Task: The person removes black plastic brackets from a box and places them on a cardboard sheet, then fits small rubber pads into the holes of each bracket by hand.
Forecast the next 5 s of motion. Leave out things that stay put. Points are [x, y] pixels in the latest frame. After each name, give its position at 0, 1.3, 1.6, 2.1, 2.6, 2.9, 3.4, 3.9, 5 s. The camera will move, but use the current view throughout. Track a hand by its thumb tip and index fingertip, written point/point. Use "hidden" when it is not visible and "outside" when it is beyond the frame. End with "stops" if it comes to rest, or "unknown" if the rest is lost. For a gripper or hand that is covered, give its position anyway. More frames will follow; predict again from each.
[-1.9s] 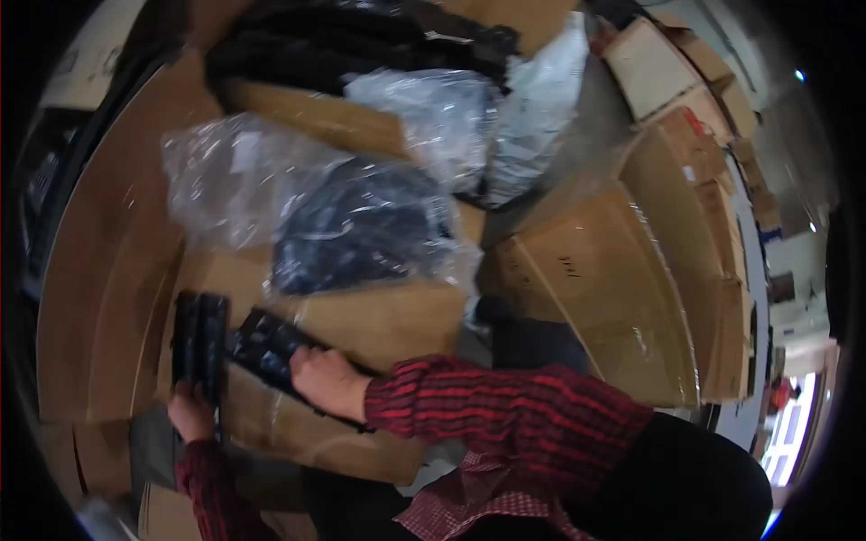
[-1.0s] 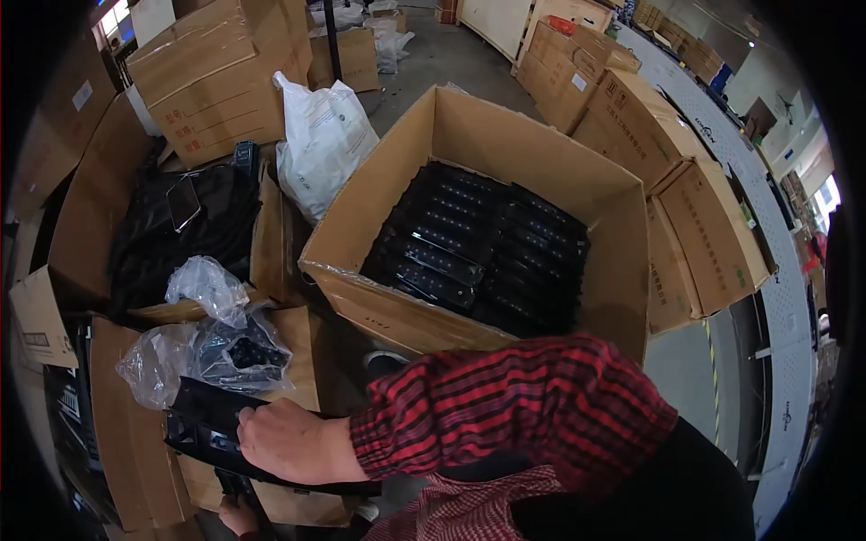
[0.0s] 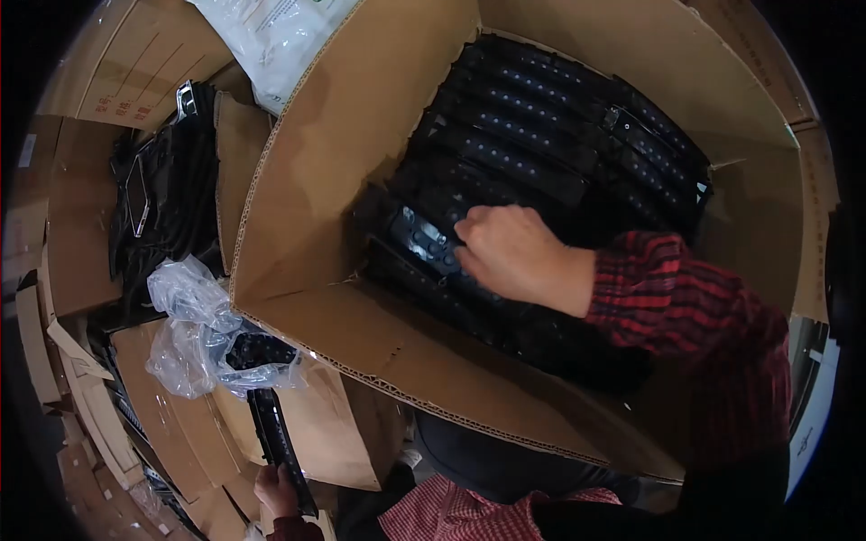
bunch of black brackets with rubber pads: [467, 250] [469, 218] [484, 193] [484, 193] [484, 193] [484, 193] hidden hidden hidden
bunch of black brackets with rubber pads: [277, 444] [220, 423] [167, 382] [519, 136] [453, 228] [447, 231] [468, 200] [491, 245] [473, 228]
left hand: [281, 467]/[277, 471] [224, 462]/[219, 463] [165, 451]/[155, 451] [497, 151]/[472, 155] [468, 207]/[456, 219] [479, 220]/[462, 219] [454, 173]/[445, 172] [295, 483]/[294, 473] [406, 486]/[405, 480]
right hand: [467, 255]/[478, 243] [468, 244]/[452, 224] [595, 297]/[581, 290] [781, 220]/[780, 208] [778, 253]/[778, 242] [764, 265]/[763, 247] [743, 262]/[741, 253] [589, 272]/[564, 252] [555, 246]/[529, 235]

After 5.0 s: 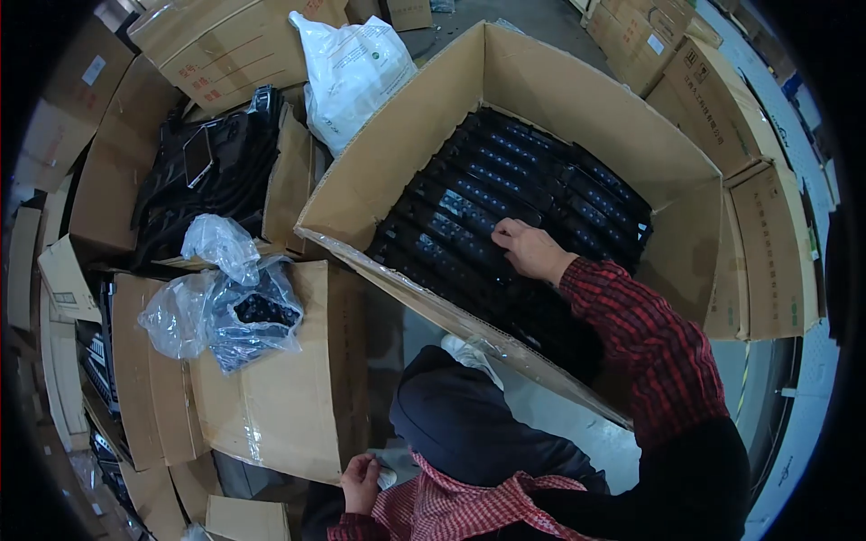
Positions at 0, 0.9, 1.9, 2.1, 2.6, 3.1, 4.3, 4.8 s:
black plastic bracket with holes: hidden hidden hidden hidden hidden hidden [196, 469] [197, 404]
black plastic bracket with holes: hidden hidden hidden hidden hidden hidden [216, 540] [211, 511]
left hand: [374, 463]/[373, 459] outside [315, 524]/[287, 520] [309, 511]/[289, 504] [330, 519]/[312, 520] [343, 524]/[333, 521] outside [210, 525]/[206, 519]
right hand: [514, 249]/[495, 241] [444, 410]/[435, 406] outside outside outside outside [197, 475]/[202, 476] [198, 429]/[201, 424]

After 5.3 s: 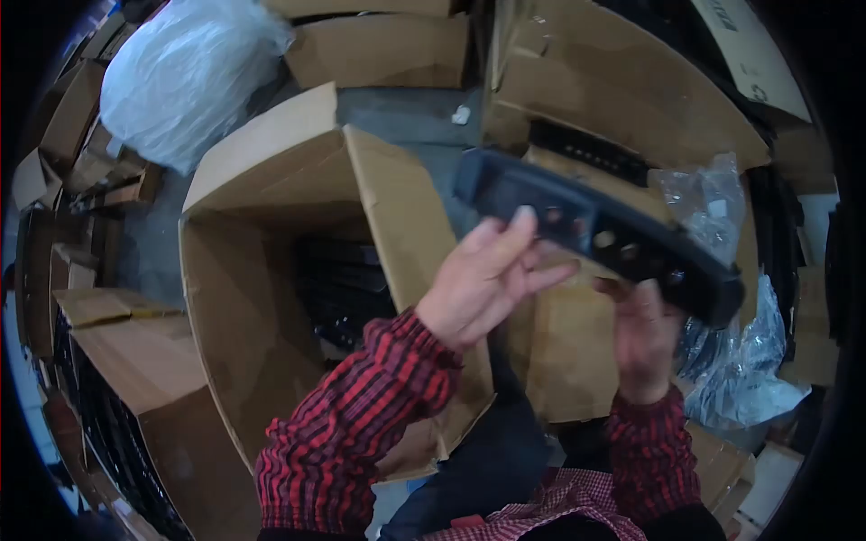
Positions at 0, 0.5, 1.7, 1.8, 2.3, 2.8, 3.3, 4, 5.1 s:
black plastic bracket with holes: [595, 237] [612, 196] [618, 182] stops
black plastic bracket with holes: hidden [377, 339] [383, 358] [384, 356] [340, 344] [507, 281] [607, 206] stops
black plastic bracket with holes: hidden hidden hidden hidden [339, 318] [476, 239] [553, 186] [610, 194] [603, 237]
left hand: [528, 212]/[551, 203] [363, 378]/[373, 343] [358, 368]/[369, 346] [358, 362]/[368, 343] [323, 355]/[321, 325] [443, 350]/[447, 282] [568, 267]/[538, 200] [595, 262]/[585, 195] [351, 312]/[352, 271]
right hand: [649, 290]/[660, 243] [621, 217]/[622, 196] [582, 365]/[575, 357] [581, 366]/[573, 357] [581, 377]/[572, 367] [480, 352]/[477, 324] [620, 225]/[622, 222] [614, 268]/[590, 253] [618, 261]/[611, 243]

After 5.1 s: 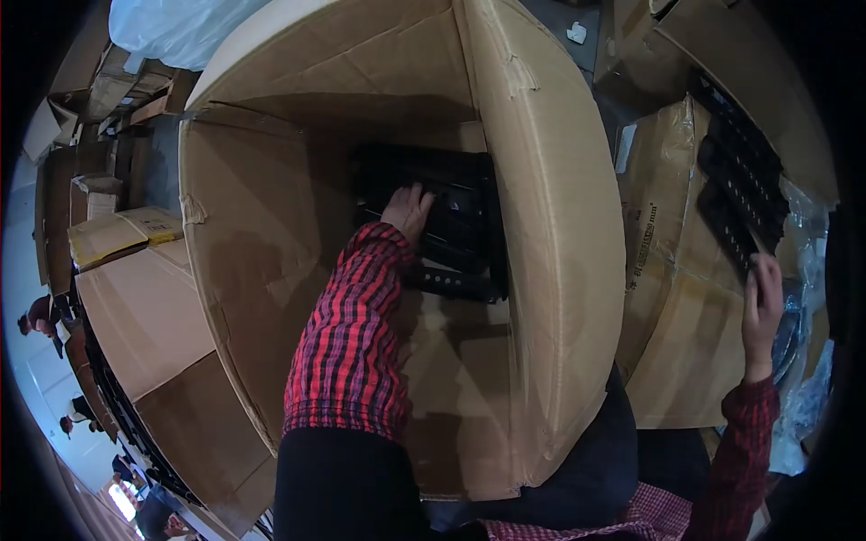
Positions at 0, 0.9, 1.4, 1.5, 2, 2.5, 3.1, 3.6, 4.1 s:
black plastic bracket with holes: hidden hidden hidden hidden hidden [391, 223] [810, 392] [708, 301] hidden
black plastic bracket with holes: hidden hidden hidden hidden hidden [387, 253] [785, 371] [773, 259] [756, 278]
black plastic bracket with holes: hidden hidden hidden hidden hidden [377, 297] hidden [757, 300] [806, 345]
left hand: [420, 245]/[428, 193] [430, 279]/[437, 252] [416, 292]/[432, 269] [415, 287]/[430, 263] [421, 297]/[427, 280] [359, 330]/[349, 294] unknown
right hand: [755, 277]/[757, 255] [687, 376]/[684, 364] [675, 377]/[671, 365] [673, 375]/[669, 364] [672, 378]/[668, 365] [717, 416]/[720, 409] unknown

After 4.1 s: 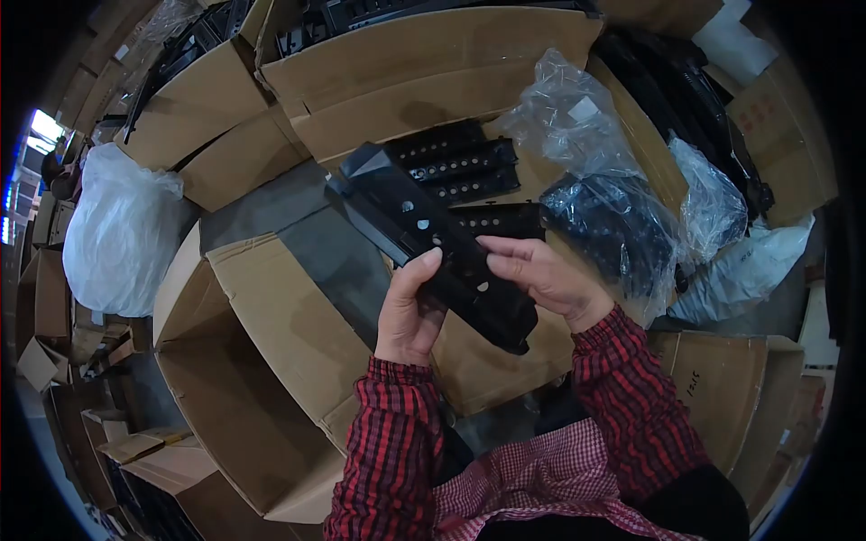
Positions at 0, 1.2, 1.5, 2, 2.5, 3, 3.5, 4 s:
black plastic bracket with holes: [440, 243] [487, 272] stops
black plastic bracket with holes: [413, 260] [342, 278] [452, 258] [509, 310] [485, 301] [485, 301] [485, 298] [490, 291]
left hand: [422, 249]/[432, 233] [328, 260]/[329, 252] [457, 278]/[457, 249] [490, 280]/[464, 248] [374, 237]/[352, 238] [371, 161]/[362, 164] [451, 325]/[433, 268] [302, 392]/[297, 380]
right hand: [491, 258]/[468, 245] [488, 296]/[492, 274] [575, 235]/[554, 231] [572, 299]/[584, 292] [564, 244]/[576, 216] [493, 151]/[507, 134] [533, 302]/[530, 267] [530, 317]/[515, 282]

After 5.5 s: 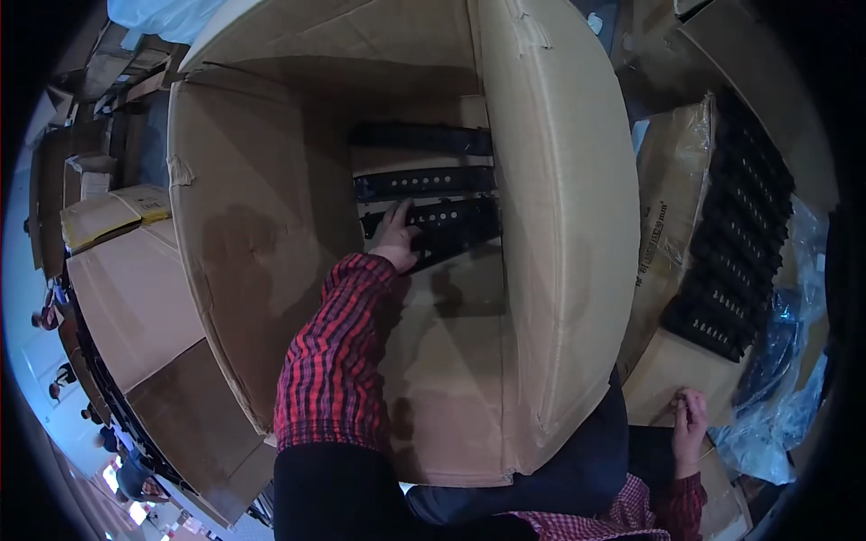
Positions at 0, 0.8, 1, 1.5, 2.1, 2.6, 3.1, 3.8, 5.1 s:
black plastic bracket with holes: hidden [299, 238] hidden hidden outside hidden hidden hidden hidden
black plastic bracket with holes: hidden [285, 236] outside outside [745, 358] [760, 344] [723, 401] [682, 418] [670, 381]
black plastic bracket with holes: hidden [254, 240] hidden hidden [717, 427] [745, 435] [729, 377] [730, 378] [650, 405]
left hand: [415, 252]/[422, 233] [293, 285]/[304, 249] unknown
right hand: [683, 403]/[681, 394] [697, 462]/[696, 456] [687, 519]/[689, 513] unknown

